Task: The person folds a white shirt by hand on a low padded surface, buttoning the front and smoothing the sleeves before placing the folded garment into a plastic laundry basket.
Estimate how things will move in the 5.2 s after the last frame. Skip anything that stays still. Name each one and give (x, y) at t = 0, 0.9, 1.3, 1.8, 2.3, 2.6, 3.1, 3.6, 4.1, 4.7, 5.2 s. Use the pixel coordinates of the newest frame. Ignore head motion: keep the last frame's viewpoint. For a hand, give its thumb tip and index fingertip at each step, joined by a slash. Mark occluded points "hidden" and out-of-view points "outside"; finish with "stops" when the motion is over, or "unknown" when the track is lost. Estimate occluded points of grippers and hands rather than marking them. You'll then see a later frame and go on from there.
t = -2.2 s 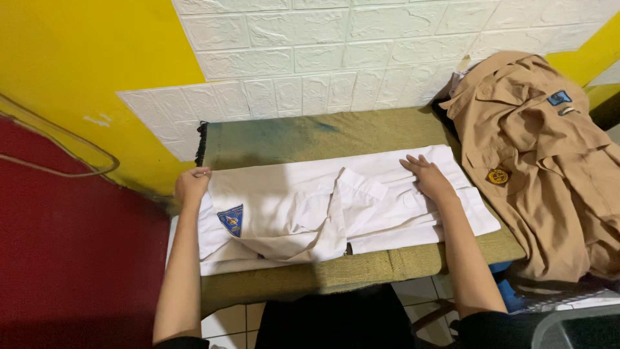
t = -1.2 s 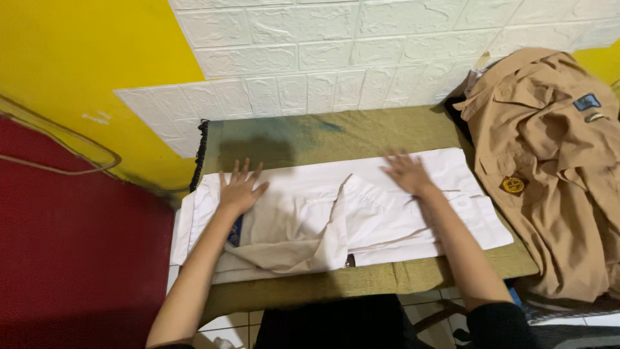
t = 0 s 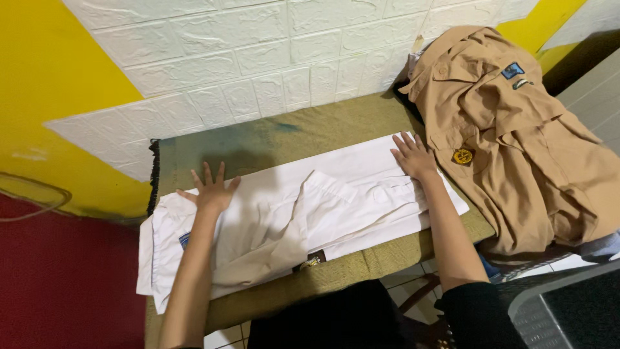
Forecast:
left hand: (238, 180)/(220, 163) (366, 192)/(363, 174) (374, 174)/(373, 168) (384, 186)/(384, 171) (294, 195)/(286, 197) (259, 235)/(241, 238) (219, 230)/(207, 216) (215, 215)/(207, 210) (217, 214)/(208, 210) (196, 203)/(189, 204) (186, 199)/(175, 200)
right hand: (393, 152)/(396, 137) (392, 198)/(390, 189) (385, 200)/(385, 185) (398, 180)/(408, 160) (336, 190)/(340, 166) (327, 167)/(332, 153) (376, 149)/(378, 141) (405, 167)/(402, 170) (376, 170)/(375, 157) (388, 139)/(392, 137) (393, 146)/(398, 148)

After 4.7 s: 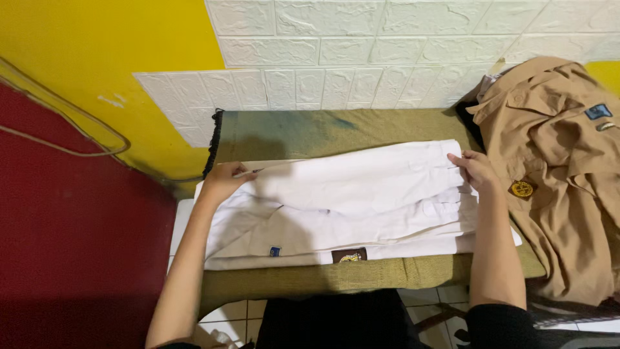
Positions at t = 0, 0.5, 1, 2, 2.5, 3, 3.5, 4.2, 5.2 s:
left hand: (253, 176)/(245, 176) (243, 171)/(232, 170) (237, 165)/(228, 167) (235, 166)/(230, 165) (235, 165)/(229, 164) (235, 164)/(229, 164) (227, 163)/(226, 162) (272, 194)/(265, 168) (301, 192)/(291, 164)
right hand: (447, 158)/(450, 158) (450, 168)/(454, 170) (456, 171)/(467, 167) (366, 206)/(362, 209) (337, 207)/(337, 218) (343, 215)/(355, 224) (355, 223)/(355, 231) (311, 199)/(308, 176) (312, 194)/(309, 173)

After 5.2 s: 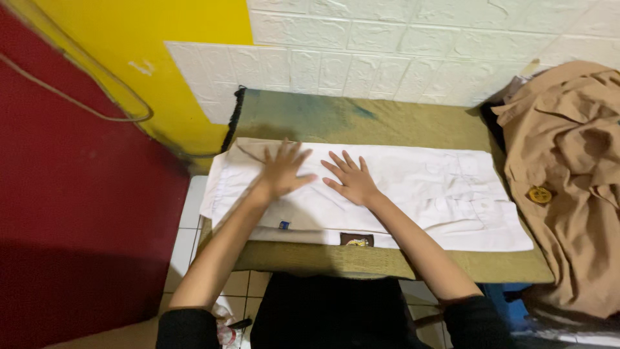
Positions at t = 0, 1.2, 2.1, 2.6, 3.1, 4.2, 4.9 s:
white long-sleeved shirt: (363, 194) (346, 212) (346, 203) stops
left hand: (314, 180)/(307, 152) (406, 207)/(410, 201) (464, 182)/(460, 179) (466, 177)/(467, 171) (468, 180)/(467, 174) (464, 178)/(461, 175) (462, 178)/(461, 175)
right hand: (325, 183)/(324, 162) (469, 188)/(478, 185) (468, 196)/(471, 197) (473, 182)/(472, 186) (471, 183)/(471, 186) stops

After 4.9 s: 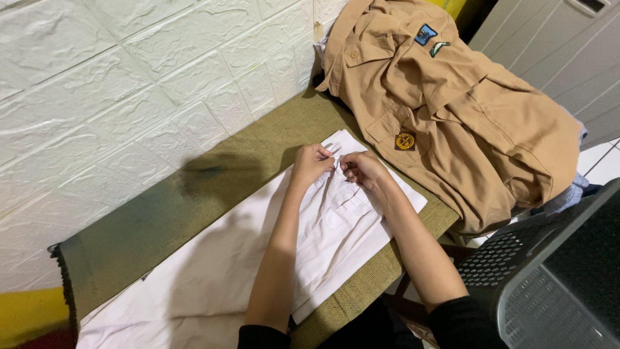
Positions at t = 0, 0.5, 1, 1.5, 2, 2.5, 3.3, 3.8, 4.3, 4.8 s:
right hand: (343, 159)/(345, 164) (345, 159)/(344, 161) (348, 160)/(340, 138) (337, 166)/(340, 155) (336, 163)/(342, 155) (339, 159)/(343, 151) (342, 173)/(339, 167) (344, 165)/(341, 162) (337, 158)/(337, 155) (338, 159)/(337, 156)

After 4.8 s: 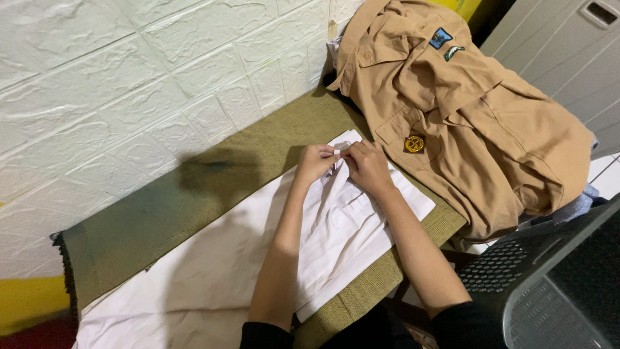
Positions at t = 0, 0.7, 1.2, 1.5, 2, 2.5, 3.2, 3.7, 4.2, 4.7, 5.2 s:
left hand: (338, 157)/(336, 153) (340, 157)/(336, 152) (340, 161)/(340, 157) (338, 158)/(338, 155) (335, 147)/(337, 155) (337, 159)/(338, 162) (326, 171)/(314, 160) (319, 160)/(309, 158) (331, 152)/(322, 153) (351, 171)/(346, 164) (347, 161)/(347, 157)
right hand: (346, 159)/(345, 157) (345, 161)/(346, 146) (342, 167)/(349, 159) (342, 163)/(350, 159) (345, 159)/(347, 155) (345, 164)/(345, 158) (351, 162)/(357, 149) (359, 156)/(359, 148) (356, 159)/(358, 153) (358, 163)/(358, 152) (348, 169)/(356, 154)

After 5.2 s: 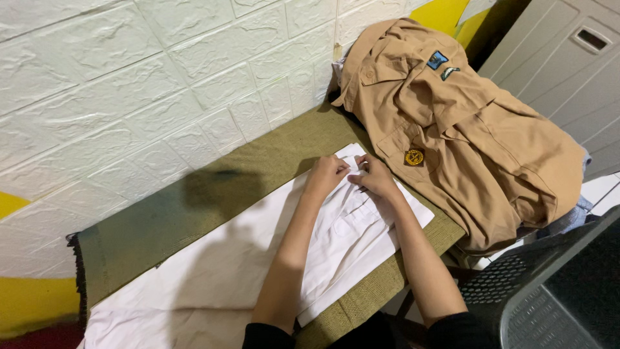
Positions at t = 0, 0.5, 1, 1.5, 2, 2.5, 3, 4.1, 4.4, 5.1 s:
white long-sleeved shirt: (263, 262) (264, 263) (261, 260) (260, 259) (269, 254) (271, 250) (270, 248) (226, 242) stops
left hand: (349, 171)/(348, 167) (345, 179)/(349, 173) (338, 204)/(332, 167) (310, 216)/(299, 194) (169, 263)/(156, 245) (123, 271)/(115, 276) (105, 284)/(100, 289) (34, 296)/(17, 297) (120, 271)/(101, 259) (187, 246)/(167, 233)
right hand: (349, 179)/(358, 165) (356, 168)/(360, 167) (360, 164)/(364, 160) (300, 189)/(297, 170) (283, 199)/(288, 179) (228, 280)/(198, 278) (201, 312)/(187, 294) (144, 226)/(151, 217) (131, 262)/(112, 244) (257, 219)/(249, 193)

